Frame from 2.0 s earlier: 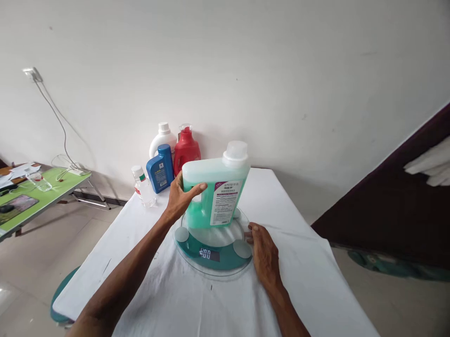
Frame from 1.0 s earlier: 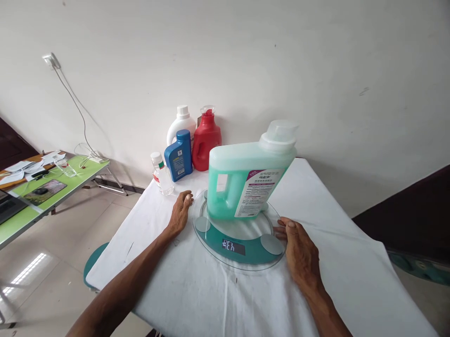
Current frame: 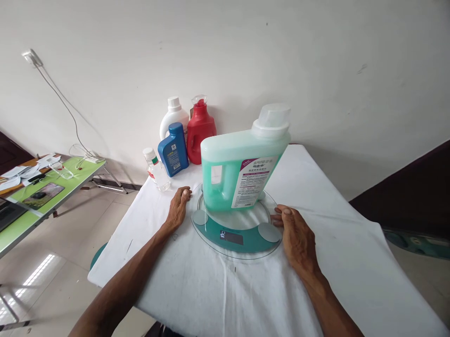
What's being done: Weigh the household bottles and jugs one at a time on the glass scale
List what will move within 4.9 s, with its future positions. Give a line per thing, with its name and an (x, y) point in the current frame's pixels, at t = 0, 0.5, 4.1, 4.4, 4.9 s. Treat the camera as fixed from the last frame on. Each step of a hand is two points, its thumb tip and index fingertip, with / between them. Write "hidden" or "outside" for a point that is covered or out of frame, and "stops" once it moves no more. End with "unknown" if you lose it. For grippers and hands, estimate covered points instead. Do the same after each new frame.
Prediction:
red detergent jug: (200, 131) (200, 131) (206, 135) (206, 136) (217, 128)
left hand: (185, 189)/(191, 190) (185, 189)/(191, 191) (208, 133)/(189, 130) (211, 130)/(199, 137) (218, 117)/(208, 135)

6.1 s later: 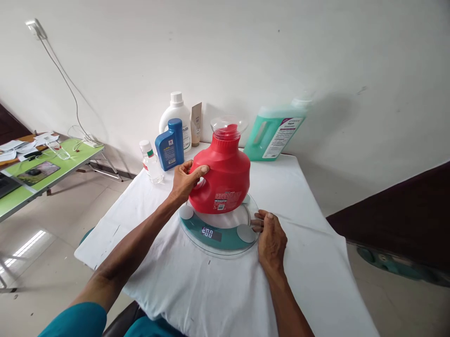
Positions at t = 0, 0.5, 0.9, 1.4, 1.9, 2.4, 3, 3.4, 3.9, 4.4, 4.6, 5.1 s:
left hand: (210, 166)/(197, 175) (204, 166)/(196, 176) (171, 167)/(177, 178) (175, 175)/(179, 185) (179, 177)/(180, 187) (180, 178)/(180, 188) (180, 179)/(181, 188) (181, 179)/(182, 188) (182, 179)/(181, 189) (182, 180)/(182, 188) (179, 177)/(180, 185) (188, 160)/(193, 165)
right hand: (272, 212)/(257, 213) (272, 212)/(257, 212) (282, 205)/(264, 211) (276, 204)/(259, 208) stops

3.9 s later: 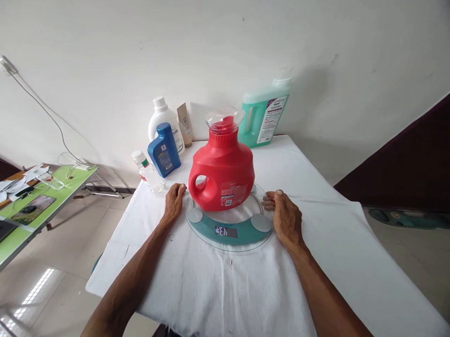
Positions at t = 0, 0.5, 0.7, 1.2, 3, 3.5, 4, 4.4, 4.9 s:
red detergent jug: (222, 171) (222, 171) (222, 171) (222, 171) hidden (225, 121) stops
blue motor oil bottle: (165, 151) (165, 151) (165, 151) (165, 151) (165, 151) (165, 151) (167, 152) (170, 149) (189, 146)
left hand: (183, 184)/(185, 194) (183, 184)/(186, 193) (179, 182)/(183, 190) (186, 162)/(191, 166) unknown

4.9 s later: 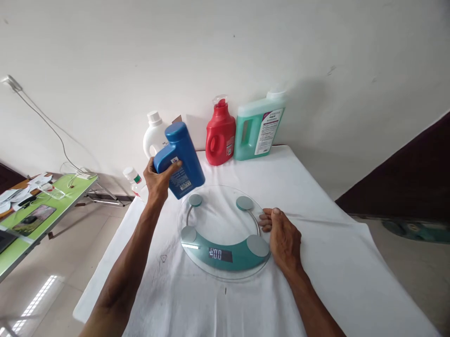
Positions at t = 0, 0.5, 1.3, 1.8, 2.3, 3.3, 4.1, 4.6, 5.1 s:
blue motor oil bottle: (181, 163) (215, 196) (217, 195) (217, 195) (217, 195) (217, 195) (217, 195) (215, 196) (213, 198)
left hand: (180, 163)/(167, 160) (219, 204)/(199, 196) (164, 196)/(176, 198) (166, 198)/(178, 201) (167, 198)/(179, 202) (168, 198)/(180, 203) (170, 197)/(181, 204) (211, 218)/(184, 184) (219, 207)/(204, 195)

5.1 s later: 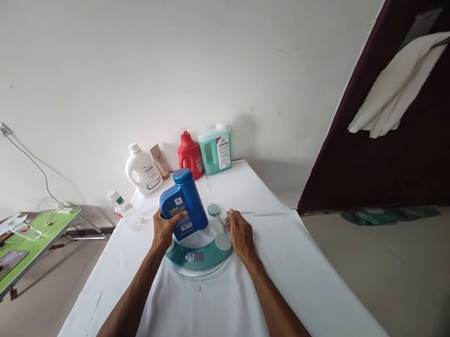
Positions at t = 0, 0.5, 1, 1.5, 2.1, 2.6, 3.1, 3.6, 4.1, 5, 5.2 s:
blue motor oil bottle: (184, 206) (219, 157) (227, 159) (222, 161) stops
small clear bottle with white cap: (125, 210) (125, 210) (125, 210) (125, 210) (125, 210) (141, 206) (160, 202) (186, 202) stops
left hand: (187, 212)/(177, 205) (224, 160)/(213, 158) (232, 162)/(222, 159) (219, 176)/(209, 169) (141, 213)/(117, 212) unknown

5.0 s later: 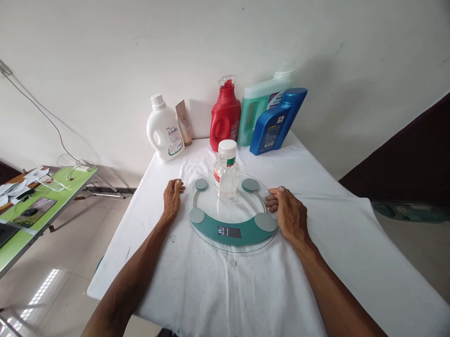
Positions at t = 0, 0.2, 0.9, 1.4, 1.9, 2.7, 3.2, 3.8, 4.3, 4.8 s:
small clear bottle with white cap: (226, 171) (226, 171) (226, 171) (226, 171) (226, 171) (226, 171) (226, 171) (227, 170) (225, 170) (245, 127)
left hand: (179, 178)/(182, 183) (180, 178)/(183, 183) (181, 180)/(183, 184) (182, 181)/(183, 184) (182, 181)/(182, 184) (181, 183)/(181, 185) (218, 172)/(201, 157) (237, 184)/(223, 170) (238, 181)/(222, 171) (258, 137)/(241, 131)
right hand: (282, 184)/(267, 194) (282, 184)/(267, 194) (281, 184)/(268, 194) (280, 185)/(268, 194) (281, 184)/(268, 194) (284, 187)/(269, 196) (273, 191)/(266, 189) (269, 192)/(262, 188) (275, 191)/(264, 188) (277, 191)/(267, 187)

